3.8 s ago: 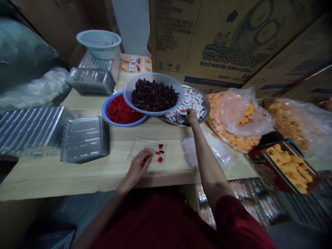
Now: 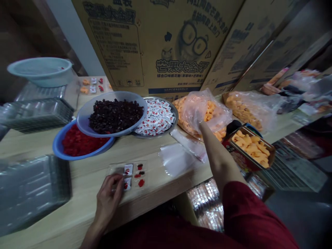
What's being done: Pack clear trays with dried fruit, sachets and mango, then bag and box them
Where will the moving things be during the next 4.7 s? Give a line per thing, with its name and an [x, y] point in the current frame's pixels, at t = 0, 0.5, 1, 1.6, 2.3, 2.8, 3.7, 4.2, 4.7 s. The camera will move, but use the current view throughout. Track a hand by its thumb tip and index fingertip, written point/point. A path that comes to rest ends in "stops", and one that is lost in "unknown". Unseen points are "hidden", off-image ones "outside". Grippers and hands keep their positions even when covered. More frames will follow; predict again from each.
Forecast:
clear compartment tray: [126, 178] [128, 177] [128, 176] [128, 177] [128, 178] [128, 177] [111, 190] stops
orange mango pieces: hidden hidden hidden hidden [210, 118] [222, 114] [119, 173] [111, 179] [108, 183]
left hand: [123, 181]/[123, 180] [126, 182]/[126, 180] [127, 185]/[128, 182] [128, 181]/[128, 178] [132, 177]/[132, 175] [127, 176]/[127, 174] [109, 173]/[109, 169] [103, 184]/[108, 179] [127, 184]/[126, 166]

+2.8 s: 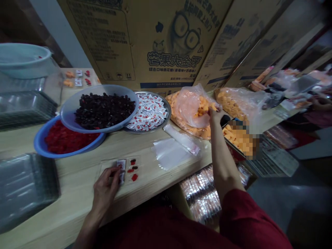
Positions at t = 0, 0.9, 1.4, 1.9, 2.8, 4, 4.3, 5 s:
clear compartment tray: [120, 172] [102, 186] stops
orange mango pieces: [212, 109] [110, 170] [102, 176] [98, 180] stops
clear tray lid: [22, 187] [22, 187] [22, 187] [22, 187] [17, 186] [1, 197] [123, 192] [129, 166]
left hand: [120, 172]/[119, 170] [99, 170]/[100, 166] [94, 181]/[99, 176] [119, 179]/[117, 162] [20, 217]/[19, 220] outside/[4, 230] [92, 237]/[96, 233] [98, 172]/[98, 165]
right hand: [207, 105]/[210, 106] [114, 174]/[115, 169] [106, 179]/[104, 176] unknown

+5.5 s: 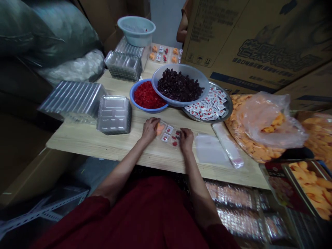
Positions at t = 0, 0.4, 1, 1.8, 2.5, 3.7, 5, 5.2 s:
clear compartment tray: [168, 134] [166, 145] [167, 155] [171, 150] [173, 146] [188, 144] [196, 158] [199, 157]
pair of white and red sachets: [168, 134] [166, 143] [166, 155] [170, 150] [171, 146] [183, 142] [193, 157] [195, 156]
orange mango pieces: [160, 129] hidden hidden [161, 148] [160, 149] [174, 146] [183, 158] [186, 158]
clear tray lid: [168, 133] [166, 144] [166, 155] [170, 149] [171, 145] [183, 143] [193, 156] [195, 156]
left hand: [156, 126]/[160, 121] [158, 140]/[164, 133] [162, 151]/[164, 140] [159, 146]/[154, 143] [162, 148]/[163, 145] [174, 144]/[173, 142] [187, 160]/[184, 159] [189, 159]/[186, 158]
right hand: [183, 133]/[180, 130] [181, 143]/[177, 140] [172, 158]/[170, 148] [172, 158]/[174, 149] [197, 152]/[197, 149] [206, 151]/[206, 152] [204, 144]/[202, 147] [200, 147]/[197, 149]

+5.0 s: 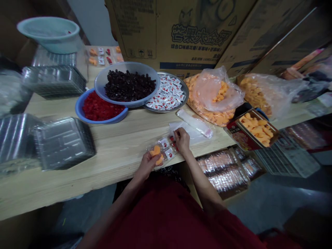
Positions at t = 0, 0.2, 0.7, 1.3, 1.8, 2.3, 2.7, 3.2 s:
clear compartment tray: [164, 149] [166, 148] [179, 143] [180, 137] [179, 143] [184, 150] [194, 165] [211, 188]
pair of white and red sachets: [167, 149] [169, 147] [175, 141] [181, 134] [180, 143] hidden hidden hidden
orange mango pieces: [157, 155] [159, 154] [173, 149] [175, 142] [173, 151] [180, 148] [187, 161] hidden
clear tray lid: [164, 149] [166, 147] [179, 142] [180, 136] [179, 142] [184, 149] [194, 164] [211, 187]
small clear packaging bag: [184, 133] [185, 133] [181, 138] [180, 136] [179, 142] [183, 149] [195, 164] [214, 189]
left hand: [163, 154]/[162, 154] [164, 152]/[164, 152] [172, 153]/[173, 153] [164, 149]/[160, 149] [164, 147]/[164, 148] [171, 157]/[173, 139] [180, 150]/[182, 151] [211, 187]/[214, 186]
right hand: [175, 132]/[175, 135] [172, 136]/[171, 139] [178, 143]/[176, 145] [167, 150]/[165, 151] [170, 165]/[169, 152] [191, 155]/[187, 149] [196, 167]/[194, 163] [211, 193]/[205, 188]

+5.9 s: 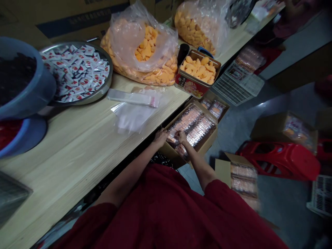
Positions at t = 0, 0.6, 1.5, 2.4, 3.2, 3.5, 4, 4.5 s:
clear compartment tray: hidden hidden outside outside [82, 168] [75, 170] [80, 169] [84, 166]
left hand: [166, 138]/[169, 138] [145, 156]/[150, 153] outside outside outside outside outside [5, 105]/[8, 100]
right hand: [173, 134]/[175, 133] [167, 140]/[172, 143] [123, 149]/[125, 140] [95, 166]/[98, 160] [96, 153]/[97, 139] [94, 151]/[90, 139] [98, 150]/[94, 146] [108, 149]/[101, 146]

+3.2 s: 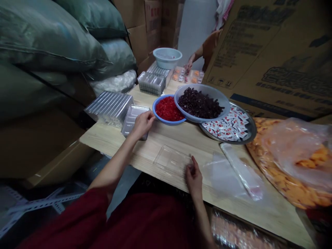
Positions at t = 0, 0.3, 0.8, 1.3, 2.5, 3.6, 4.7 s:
red and dark dried fruit pieces: hidden hidden hidden [197, 107] [186, 160] stops
red and dark dried fruit pieces: hidden hidden hidden hidden hidden [195, 104] [182, 165]
left hand: [154, 119]/[154, 120] [166, 115]/[164, 113] [170, 101]/[171, 100] [195, 112]/[196, 111] [175, 116]/[171, 115] [196, 106]/[195, 106] [171, 116]/[169, 114]
right hand: [188, 167]/[193, 158] [190, 166]/[196, 157] [195, 171]/[193, 164] [196, 175]/[194, 167] [189, 174]/[191, 167] [192, 175]/[193, 168] [192, 175]/[192, 169]

